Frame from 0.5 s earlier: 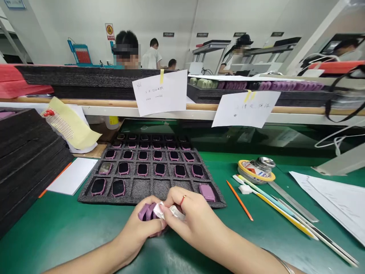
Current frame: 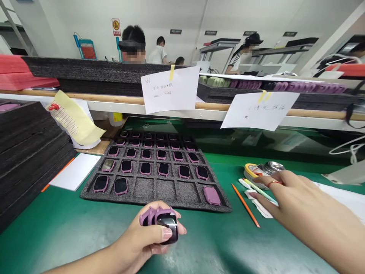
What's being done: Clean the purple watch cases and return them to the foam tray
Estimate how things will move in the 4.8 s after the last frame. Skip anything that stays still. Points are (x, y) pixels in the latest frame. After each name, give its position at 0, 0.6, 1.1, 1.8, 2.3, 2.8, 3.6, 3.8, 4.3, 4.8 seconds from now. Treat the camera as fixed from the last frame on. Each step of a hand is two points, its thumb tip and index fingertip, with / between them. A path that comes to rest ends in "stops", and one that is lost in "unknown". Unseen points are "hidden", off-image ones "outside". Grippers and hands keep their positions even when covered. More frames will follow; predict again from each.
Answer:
white wiping cloth: (259, 204) (272, 210) stops
purple watch case: (167, 228) (164, 219) (164, 219) (170, 217) (168, 216) (189, 190) (188, 189) stops
purple watch case: (152, 218) (152, 222) (153, 223) (154, 215) (154, 217) (159, 214) (160, 214) stops
left hand: (173, 231)/(173, 217) (157, 195)/(169, 211) (155, 195)/(168, 210) (159, 196)/(168, 209) (160, 195)/(168, 209) (162, 191)/(172, 203) (153, 189)/(173, 203) (152, 190)/(171, 202) (153, 192)/(172, 203) (157, 194)/(171, 208)
right hand: (254, 186)/(255, 184) (177, 212)/(180, 219) (193, 246)/(163, 237) (166, 233)/(163, 198) (170, 228)/(162, 200) (190, 188)/(186, 177) (181, 195)/(181, 195) (162, 245)/(163, 192) (187, 223)/(174, 214) (161, 249)/(158, 214)

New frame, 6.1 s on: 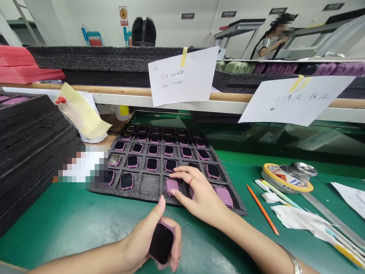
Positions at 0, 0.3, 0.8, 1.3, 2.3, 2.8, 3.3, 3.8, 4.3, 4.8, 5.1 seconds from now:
purple watch case: (162, 243) (169, 224) (165, 213) (165, 217) (167, 217) (170, 220) (164, 216) (150, 183) stops
left hand: (166, 192)/(174, 255) (167, 192)/(180, 221) (160, 184)/(174, 213) (158, 184)/(183, 206) (161, 185)/(175, 215) (161, 190)/(175, 210) (160, 185)/(175, 213) (195, 250)/(192, 264) (109, 173)/(108, 174) (136, 176)/(131, 176) (146, 186)/(140, 182)
right hand: (174, 188)/(170, 177) (167, 255)/(171, 223) (169, 214)/(173, 221) (202, 181)/(206, 175) (161, 239)/(161, 196) (163, 236)/(163, 202) (167, 229)/(162, 196) (150, 190)/(147, 175) (217, 174)/(207, 165) (196, 173)/(185, 160) (194, 173)/(187, 160)

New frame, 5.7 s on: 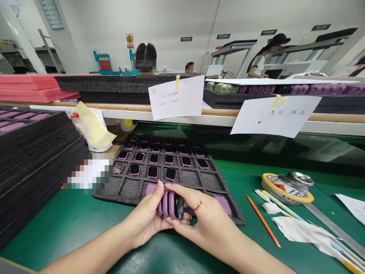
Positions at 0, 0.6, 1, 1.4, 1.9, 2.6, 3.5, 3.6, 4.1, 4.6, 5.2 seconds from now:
stack of four purple watch cases: (170, 205) (179, 215) (177, 215) (177, 215) (178, 216) (177, 218) (168, 215) (169, 216) (170, 217) (173, 224) (174, 216)
left hand: (166, 179)/(180, 197) (168, 191)/(182, 203) (190, 238)/(182, 202) (196, 244)/(185, 215) (194, 243)/(184, 213) (191, 233)/(183, 204) (189, 226)/(179, 199) (186, 229)/(179, 199) (191, 235)/(179, 205) (183, 235)/(185, 207) (184, 236)/(177, 186)
right hand: (175, 212)/(166, 185) (165, 230)/(171, 177) (164, 231)/(172, 175) (164, 235)/(174, 175) (164, 233)/(172, 177) (165, 235)/(170, 181) (174, 208)/(156, 198) (175, 199)/(155, 198) (186, 188)/(155, 197) (191, 182)/(167, 176) (158, 241)/(167, 172)

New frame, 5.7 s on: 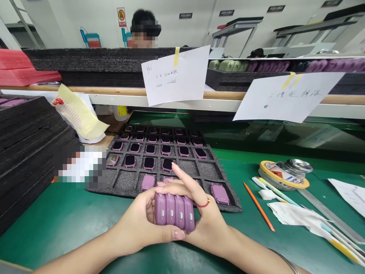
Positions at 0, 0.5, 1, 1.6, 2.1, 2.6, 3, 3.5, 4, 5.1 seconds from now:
orange pointed stick: (259, 206) (259, 206) (259, 206) (259, 206) (259, 206) (298, 168) (356, 163) (201, 193) (178, 193) (186, 197)
stack of four purple watch cases: (174, 212) (176, 209) (175, 210) (167, 209) (161, 203) (163, 209) (165, 214) (168, 221) (170, 221) (171, 220)
left hand: (190, 235)/(184, 202) (185, 229)/(178, 188) (176, 207)/(177, 188) (184, 215)/(173, 190) (181, 203)/(165, 188) unknown
right hand: (160, 230)/(171, 168) (163, 225)/(174, 166) (162, 220)/(170, 167) (158, 219)/(165, 171) (190, 194)/(185, 170) (286, 178)/(281, 178) (313, 153)/(312, 156) (183, 191)/(185, 204) (164, 203)/(172, 213) (172, 206)/(174, 215)

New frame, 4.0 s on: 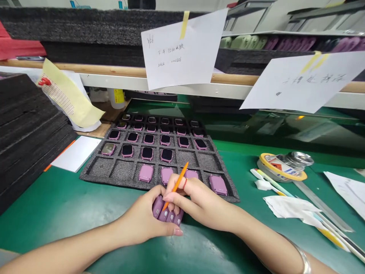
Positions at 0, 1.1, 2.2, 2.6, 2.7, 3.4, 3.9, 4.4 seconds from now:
orange pointed stick: (177, 184) (186, 188) (189, 193) (180, 199) (181, 195) (189, 189) stops
right hand: (162, 194)/(169, 204) (170, 197)/(172, 206) (170, 200)/(172, 210) (163, 204)/(173, 215) (163, 204)/(172, 214) (175, 197)/(174, 207) stops

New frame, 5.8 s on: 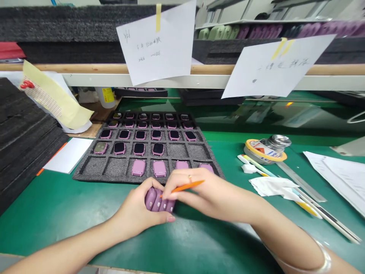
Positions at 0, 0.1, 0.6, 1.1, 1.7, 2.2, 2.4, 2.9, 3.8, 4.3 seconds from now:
white wiping cloth: (274, 187) (274, 187) (274, 187) (267, 184) (235, 171) (151, 184) (164, 171) (230, 192) (239, 199) (239, 199)
orange pointed stick: (184, 188) (215, 167) (238, 179) (221, 187) stops
stack of four purple watch cases: (160, 202) (156, 199) (154, 197) (153, 198) (156, 201) (150, 197) (154, 200) (151, 201) (152, 203) (155, 203)
left hand: (174, 218)/(162, 196) (170, 213)/(159, 192) (165, 212)/(156, 190) (167, 210)/(158, 190) (169, 216)/(160, 195) (168, 211)/(154, 192) (170, 216)/(157, 191) (170, 218)/(154, 192) (166, 214)/(160, 180) (172, 228)/(163, 187)
right hand: (171, 192)/(168, 202) (192, 173)/(188, 181) (231, 175)/(240, 189) (263, 173)/(261, 173) (233, 179)/(232, 182) (158, 182)/(156, 190) (168, 171)/(166, 177) (212, 180)/(221, 176) (141, 222)/(141, 160) (143, 232)/(146, 159)

